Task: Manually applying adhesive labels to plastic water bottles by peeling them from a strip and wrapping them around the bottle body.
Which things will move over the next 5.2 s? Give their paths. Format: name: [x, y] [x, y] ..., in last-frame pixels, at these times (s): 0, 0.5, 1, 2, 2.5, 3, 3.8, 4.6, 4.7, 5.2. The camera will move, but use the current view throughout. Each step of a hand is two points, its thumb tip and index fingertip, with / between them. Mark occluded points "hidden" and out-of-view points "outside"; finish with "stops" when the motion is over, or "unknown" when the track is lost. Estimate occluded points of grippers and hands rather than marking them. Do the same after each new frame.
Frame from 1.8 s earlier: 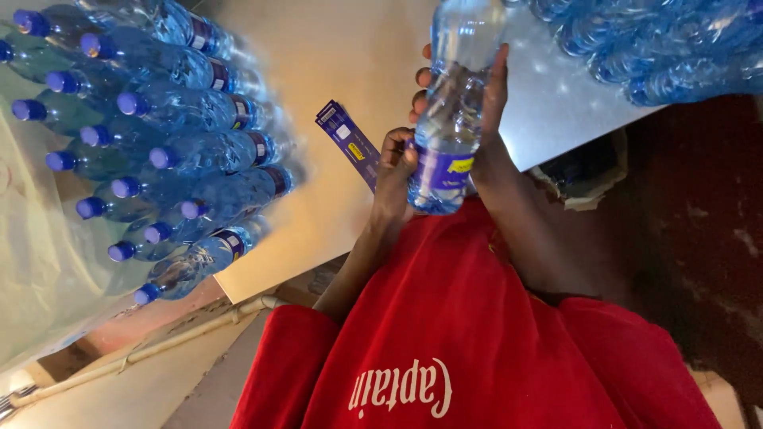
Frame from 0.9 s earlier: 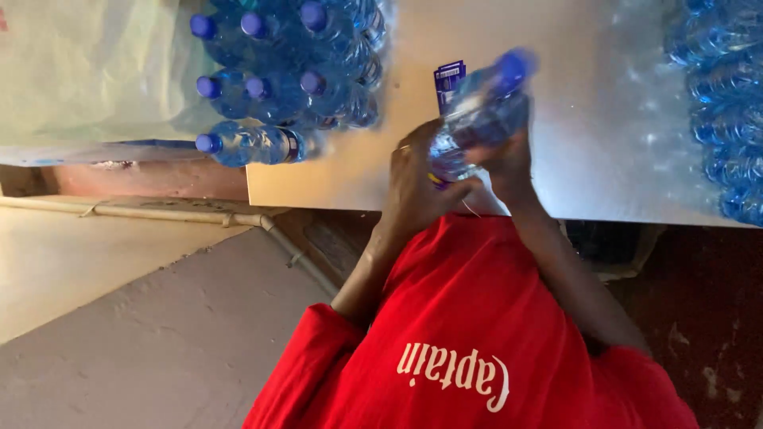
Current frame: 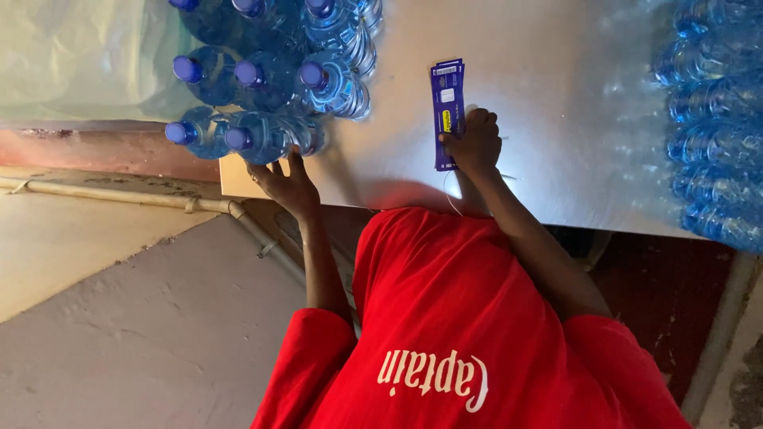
purple adhesive label: [448, 116] [484, 125] [554, 128] [521, 58] [617, 141] [603, 161] [745, 162] [560, 123] [540, 140] [541, 170]
stack of purple labels: [448, 116] [457, 102] stops
white backing paper strip: hidden hidden hidden [534, 162] [511, 210] stops
left hand: [296, 146]/[247, 147] [395, 137]/[402, 131] [558, 125]/[552, 101] [492, 35]/[488, 39] [614, 131]/[625, 121] [618, 150]/[607, 137] [727, 80]/[747, 5] [560, 160]/[538, 130] [540, 140]/[532, 136] [533, 163]/[524, 149]
right hand: [441, 135]/[471, 119] [476, 144]/[470, 140] [576, 144]/[570, 122] [556, 185]/[560, 178] [636, 169]/[632, 138] [631, 164]/[622, 154] [757, 248]/[755, 237] [583, 165]/[596, 153] [567, 175]/[575, 166] [581, 189]/[572, 197]

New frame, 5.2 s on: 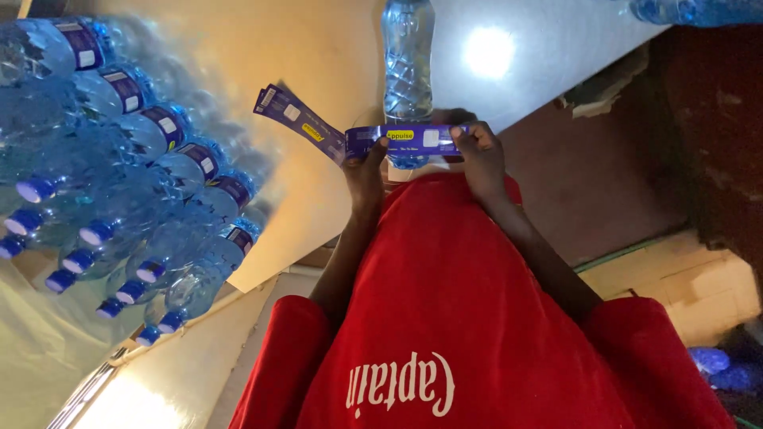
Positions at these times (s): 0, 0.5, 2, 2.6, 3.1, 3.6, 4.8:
clear blue water bottle: [408, 69] [408, 69] [386, 80] [381, 86] [390, 137] [280, 199] [198, 297]
purple adhesive label: [403, 139] [401, 135] [382, 134] [374, 140] [405, 198] [312, 218] [242, 242]
stack of purple labels: [303, 123] [303, 123] [303, 123] [303, 123] [303, 123] [303, 123] [278, 166]
left hand: [391, 138]/[376, 127] [386, 138]/[371, 123] [385, 139]/[391, 138] [369, 134]/[364, 128] [352, 178]/[353, 165] [346, 221]/[286, 195] [292, 200]/[287, 204]
right hand: [452, 127]/[454, 137] [452, 113]/[454, 127] [417, 98]/[415, 100] [367, 59]/[375, 50] [443, 47]/[338, 80] [298, 246]/[275, 169] [320, 142]/[323, 137]

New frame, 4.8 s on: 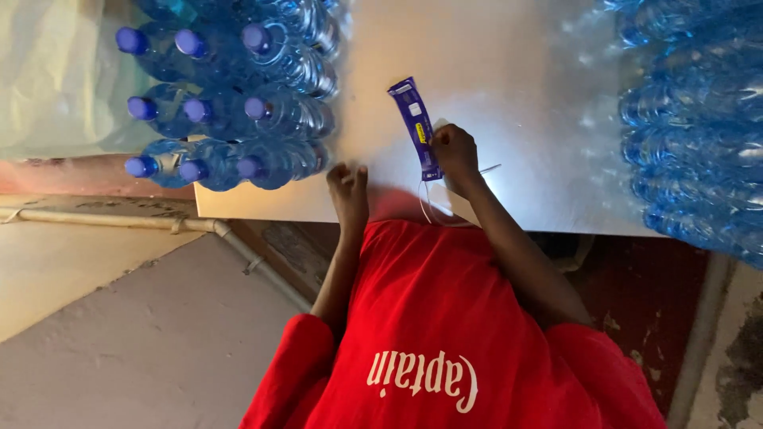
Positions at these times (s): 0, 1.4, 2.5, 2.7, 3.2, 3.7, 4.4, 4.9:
purple adhesive label: [418, 129] [481, 171] [505, 155] [503, 168] [714, 184] [565, 174] [557, 169] [494, 34]
stack of purple labels: [417, 126] [438, 126] stops
white backing paper strip: hidden hidden hidden hidden [394, 155] [478, 208] stops
left hand: [363, 164]/[342, 166] [494, 155]/[495, 151] [493, 146]/[486, 133] [517, 158]/[509, 132] [323, 86]/[317, 82] [580, 190]/[599, 181] [548, 152]/[555, 147] [488, 73]/[490, 68]
right hand: [428, 140]/[428, 140] [516, 146]/[508, 145] [530, 152]/[523, 156] [515, 154]/[509, 158] outside [619, 197]/[610, 191] [613, 193]/[586, 179] [514, 221]/[506, 222]

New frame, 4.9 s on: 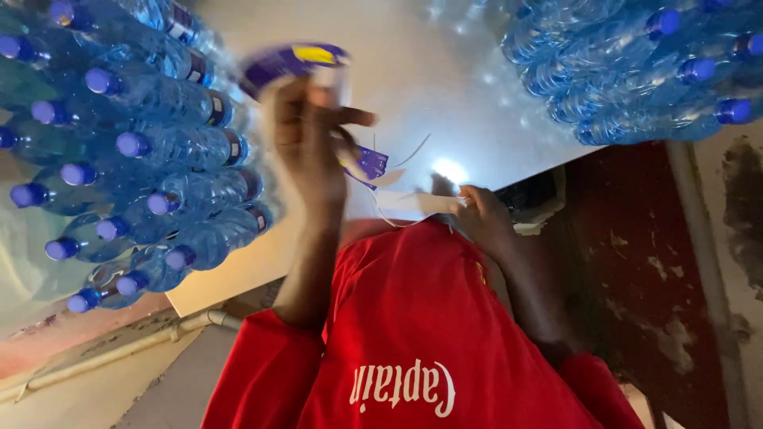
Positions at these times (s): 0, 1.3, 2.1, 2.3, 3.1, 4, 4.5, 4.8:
clear blue water bottle: hidden hidden [444, 88] [442, 98] [443, 96] [443, 96] [424, 103] [419, 112]
purple adhesive label: [304, 60] [587, 144] [458, 141] [426, 110] [437, 141] [424, 145] [414, 147] [414, 149]
left hand: [317, 93]/[321, 87] [513, 96]/[508, 45] [454, 111]/[425, 112] [450, 141]/[438, 125] [432, 126]/[424, 135] [411, 138]/[410, 143] [400, 143]/[404, 143] [400, 147]/[407, 143]
right hand: [449, 198]/[446, 201] [587, 202]/[590, 198] [495, 132]/[488, 138] [474, 123]/[468, 130] [479, 135]/[471, 148] [456, 134]/[450, 140] [437, 119]/[425, 129] [431, 124]/[416, 129]

